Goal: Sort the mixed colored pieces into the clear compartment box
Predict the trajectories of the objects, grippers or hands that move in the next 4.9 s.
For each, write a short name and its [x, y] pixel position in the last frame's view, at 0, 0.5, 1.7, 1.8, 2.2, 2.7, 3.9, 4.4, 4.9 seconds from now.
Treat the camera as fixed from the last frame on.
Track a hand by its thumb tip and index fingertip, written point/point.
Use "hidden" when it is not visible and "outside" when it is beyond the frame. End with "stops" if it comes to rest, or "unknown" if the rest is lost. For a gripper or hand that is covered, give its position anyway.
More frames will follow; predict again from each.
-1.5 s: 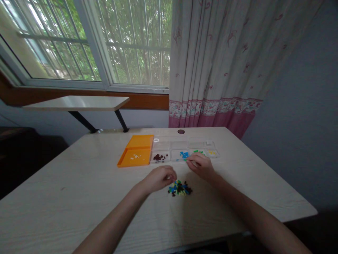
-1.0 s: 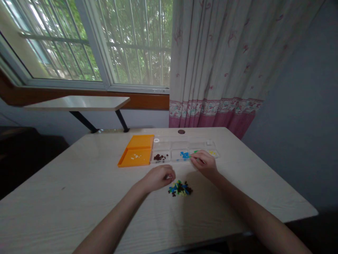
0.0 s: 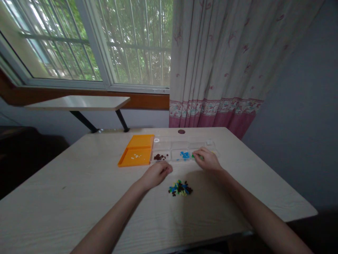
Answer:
small blue piece: [172, 171] [178, 167] [188, 158] [188, 158] [189, 155] hidden hidden hidden hidden
small green piece: hidden hidden hidden hidden hidden [176, 170] [179, 169] [189, 159] [191, 155]
left hand: [170, 170]/[171, 173] [180, 167]/[177, 170] [176, 179]/[180, 181] [176, 178]/[179, 180] [172, 175]/[174, 177] [177, 170]/[175, 172] [179, 170]/[180, 172] [172, 175]/[178, 176] [172, 175]/[174, 173]
right hand: [195, 155]/[192, 155] [181, 170]/[180, 170] [191, 159]/[189, 159] [191, 159]/[189, 159] [191, 156]/[189, 155] [190, 157]/[187, 156] [185, 165]/[183, 165] [191, 160]/[188, 159] [193, 157]/[190, 157]

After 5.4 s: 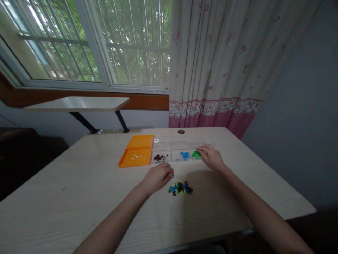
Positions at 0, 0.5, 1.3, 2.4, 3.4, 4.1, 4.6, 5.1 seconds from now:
small green piece: hidden [176, 171] [183, 160] [198, 150] hidden hidden hidden hidden
small yellow piece: hidden hidden hidden hidden [177, 172] [188, 160] [187, 160] [204, 152]
left hand: [171, 175]/[173, 176] [175, 170]/[176, 171] [174, 177]/[180, 176] [173, 176]/[173, 178] [177, 172]/[175, 174] [175, 179]/[181, 183] [172, 179]/[180, 181] [175, 177]/[177, 178]
right hand: [199, 151]/[196, 150] [187, 164]/[185, 163] [186, 162]/[184, 161] [199, 151]/[197, 150] [180, 174]/[179, 174] [190, 161]/[188, 162] [189, 161]/[188, 162] [205, 152]/[203, 153]

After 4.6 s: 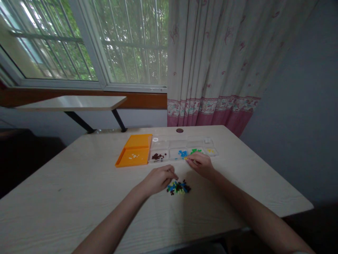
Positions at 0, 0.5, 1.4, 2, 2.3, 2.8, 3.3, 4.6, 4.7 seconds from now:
small yellow piece: [185, 159] [202, 150] hidden hidden hidden hidden hidden hidden hidden
small dark brown piece: hidden hidden [176, 168] [177, 167] [177, 168] [169, 161] [156, 153] hidden hidden
left hand: [170, 178]/[178, 180] [173, 177]/[175, 177] [176, 168]/[176, 171] [175, 169]/[176, 168] [174, 170]/[176, 169] [167, 163]/[168, 162] [156, 155]/[156, 155] [172, 170]/[172, 170] [172, 171]/[173, 170]
right hand: [187, 160]/[185, 161] [204, 151]/[201, 151] [180, 170]/[176, 168] [180, 169]/[178, 168] [178, 171]/[178, 170] [188, 194]/[184, 186] [187, 195]/[183, 189] [177, 171]/[177, 168] [177, 171]/[177, 169]

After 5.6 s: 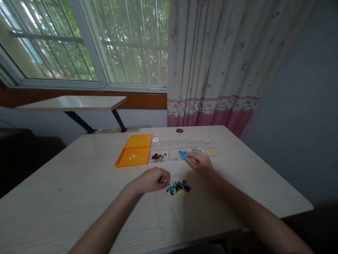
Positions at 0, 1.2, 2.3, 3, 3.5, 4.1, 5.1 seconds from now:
small blue piece: hidden [174, 170] [186, 155] hidden hidden hidden hidden
small dark brown piece: hidden hidden hidden [173, 167] [175, 169] [169, 161] [154, 154]
left hand: [163, 185]/[167, 186] [172, 171]/[173, 174] [167, 187]/[166, 189] [170, 167]/[171, 170] [173, 170]/[173, 171] [167, 163]/[167, 163] [152, 154]/[152, 154]
right hand: [186, 158]/[184, 156] [176, 173]/[176, 172] [189, 157]/[187, 156] [180, 165]/[179, 164] [177, 170]/[176, 171] [184, 194]/[183, 189] [183, 176]/[180, 174]

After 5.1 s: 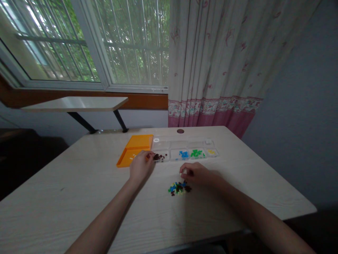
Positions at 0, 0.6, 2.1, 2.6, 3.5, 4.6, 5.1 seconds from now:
small white piece: [181, 174] [177, 173] [169, 161] [137, 153] hidden hidden hidden
small dark brown piece: hidden hidden hidden [184, 176] [177, 169] [160, 155] hidden
left hand: [153, 154]/[153, 155] [174, 174]/[177, 173] [167, 163]/[168, 161] [136, 154]/[136, 155] [175, 171]/[175, 169] [159, 158]/[160, 155] [153, 155]/[154, 153]
right hand: [184, 176]/[181, 175] [179, 175]/[180, 175] [186, 181]/[185, 181] [187, 175]/[186, 175] [177, 167]/[179, 170] [188, 181]/[185, 181] [188, 181]/[182, 179]

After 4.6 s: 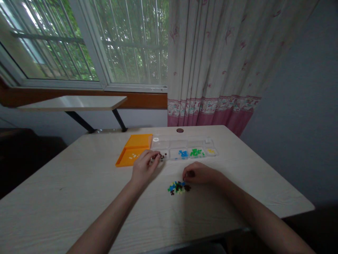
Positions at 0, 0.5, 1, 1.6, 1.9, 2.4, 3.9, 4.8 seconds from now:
small dark brown piece: hidden hidden [181, 178] [177, 173] [174, 167] [166, 158] hidden hidden
small dark brown piece: hidden hidden hidden hidden hidden hidden [180, 174] [171, 161]
left hand: [158, 157]/[160, 154] [152, 154]/[153, 153] [168, 170]/[172, 170] [174, 174]/[176, 174] [171, 168]/[173, 169] [163, 160]/[165, 159] [171, 171]/[173, 170] [167, 164]/[169, 163]
right hand: [187, 180]/[184, 180] [187, 180]/[182, 178] [185, 178]/[181, 179] [179, 174]/[178, 173] [183, 177]/[182, 177] [188, 186]/[187, 184] [183, 174]/[182, 176] [185, 183]/[183, 179]

